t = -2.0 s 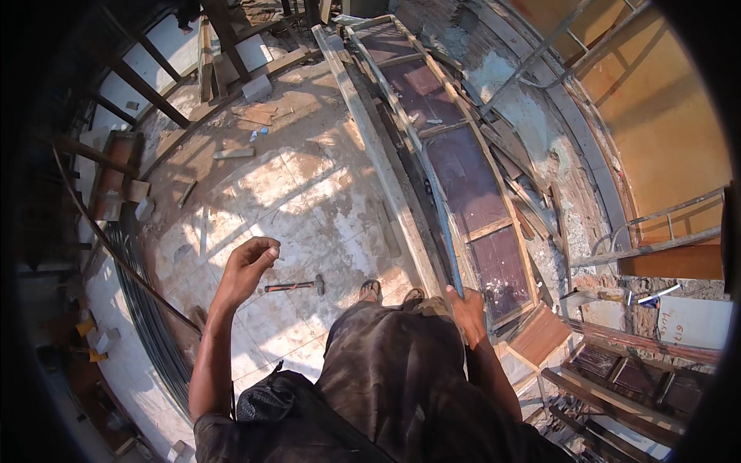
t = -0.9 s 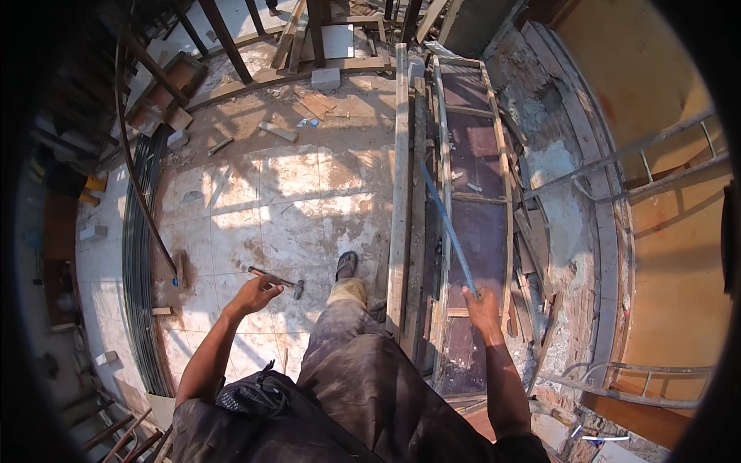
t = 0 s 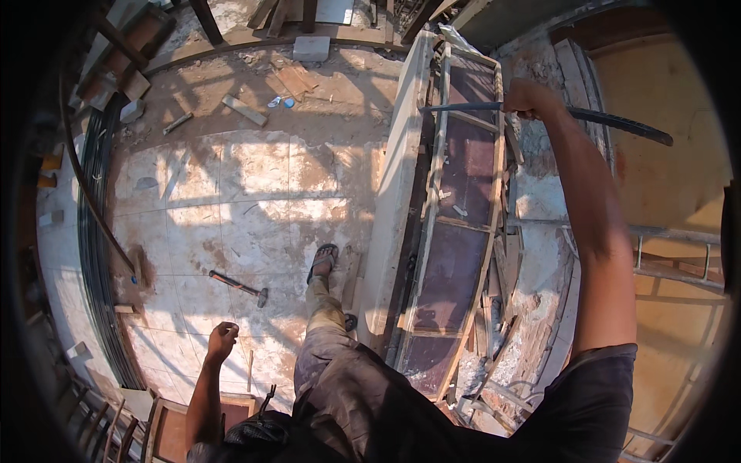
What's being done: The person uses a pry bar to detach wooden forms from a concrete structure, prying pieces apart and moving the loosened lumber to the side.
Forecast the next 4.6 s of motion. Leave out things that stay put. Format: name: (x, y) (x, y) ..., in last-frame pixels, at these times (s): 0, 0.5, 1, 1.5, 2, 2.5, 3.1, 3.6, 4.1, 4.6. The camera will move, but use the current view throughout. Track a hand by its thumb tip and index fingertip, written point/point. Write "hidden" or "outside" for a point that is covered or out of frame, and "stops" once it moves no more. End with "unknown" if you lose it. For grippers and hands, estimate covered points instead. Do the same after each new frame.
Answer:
blue steel pry bar: (500, 106) (481, 67) (506, 86) (482, 55) (483, 75) (457, 210) (506, 106) (498, 88) (478, 171) (437, 236)
long pale wooden form panel: (394, 191) (390, 181) (393, 177) (392, 173) (393, 169) (399, 183) (393, 183) (390, 178) (396, 183) (399, 182)
left hand: (237, 327)/(237, 327) (243, 321)/(245, 322) (243, 326)/(245, 328) (255, 329)/(257, 329) (259, 322)/(261, 326) (254, 311)/(254, 313) (263, 315)/(264, 317) (256, 327)/(257, 330) (263, 300)/(265, 301) (239, 351)/(240, 354)
right hand: (505, 109)/(519, 113) (484, 64)/(499, 66) (515, 89)/(529, 94) (486, 53)/(502, 62) (493, 72)/(495, 69) (459, 228)/(465, 230) (512, 108)/(526, 108) (505, 91)/(518, 91) (479, 179)/(489, 180) (435, 260)/(442, 253)

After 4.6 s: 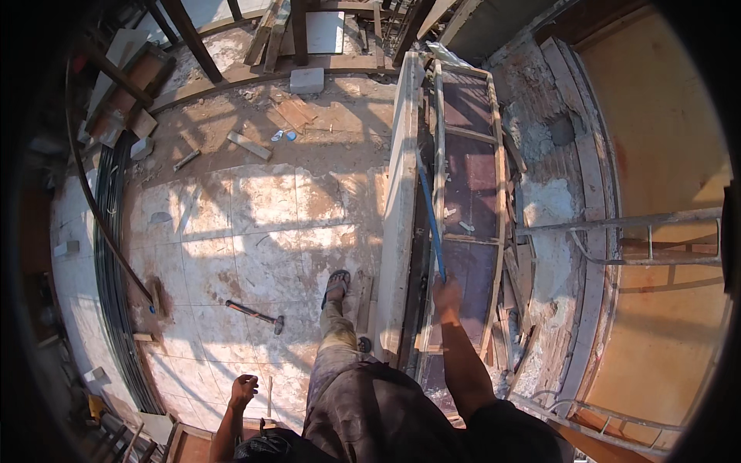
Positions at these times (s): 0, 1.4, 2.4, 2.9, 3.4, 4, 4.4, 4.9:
blue steel pry bar: (439, 255) (468, 194) (503, 157) (488, 104) (467, 208) (438, 229) (461, 219) (424, 232)
long pale wooden form panel: (398, 206) (396, 208) (398, 206) (402, 206) (403, 212) (410, 213) (422, 212) (409, 209)
left hand: (255, 376)/(256, 379) (277, 324)/(279, 323) (280, 314)/(281, 314) (263, 344)/(264, 347) (280, 333)/(281, 332) (263, 347)/(263, 348) (252, 332)/(251, 333) (252, 323)/(253, 323)
right hand: (439, 278)/(445, 270) (468, 203)/(474, 202) (504, 163)/(517, 169) (494, 107)/(505, 107) (467, 219)/(474, 219) (432, 242)/(443, 236) (459, 225)/(464, 222) (422, 242)/(432, 236)

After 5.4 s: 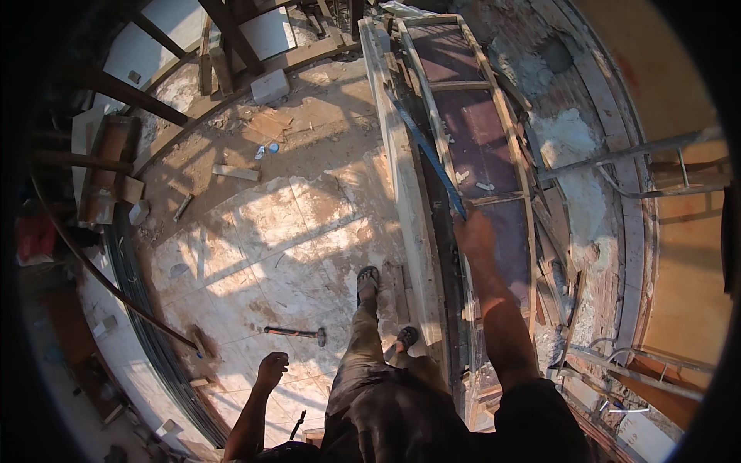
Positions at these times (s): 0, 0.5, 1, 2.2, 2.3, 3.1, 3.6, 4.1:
blue steel pry bar: (457, 205) (418, 224) (428, 222) (442, 239) (443, 245) hidden hidden hidden
long pale wooden form panel: (405, 191) (405, 194) (407, 198) (397, 218) (397, 218) (414, 264) (403, 301) (401, 309)
left hand: (285, 357)/(287, 356) (280, 362)/(282, 361) (283, 353)/(285, 352) (286, 361)/(287, 361) (285, 361)/(285, 360) (287, 338)/(288, 335) (264, 293)/(264, 290) (392, 352)/(423, 342)
right hand: (457, 213)/(465, 202) (415, 236)/(427, 222) (426, 236)/(436, 223) (444, 249)/(449, 260) (444, 254)/(450, 264) (418, 310)/(440, 302) (401, 344)/(419, 335) (395, 346)/(410, 339)

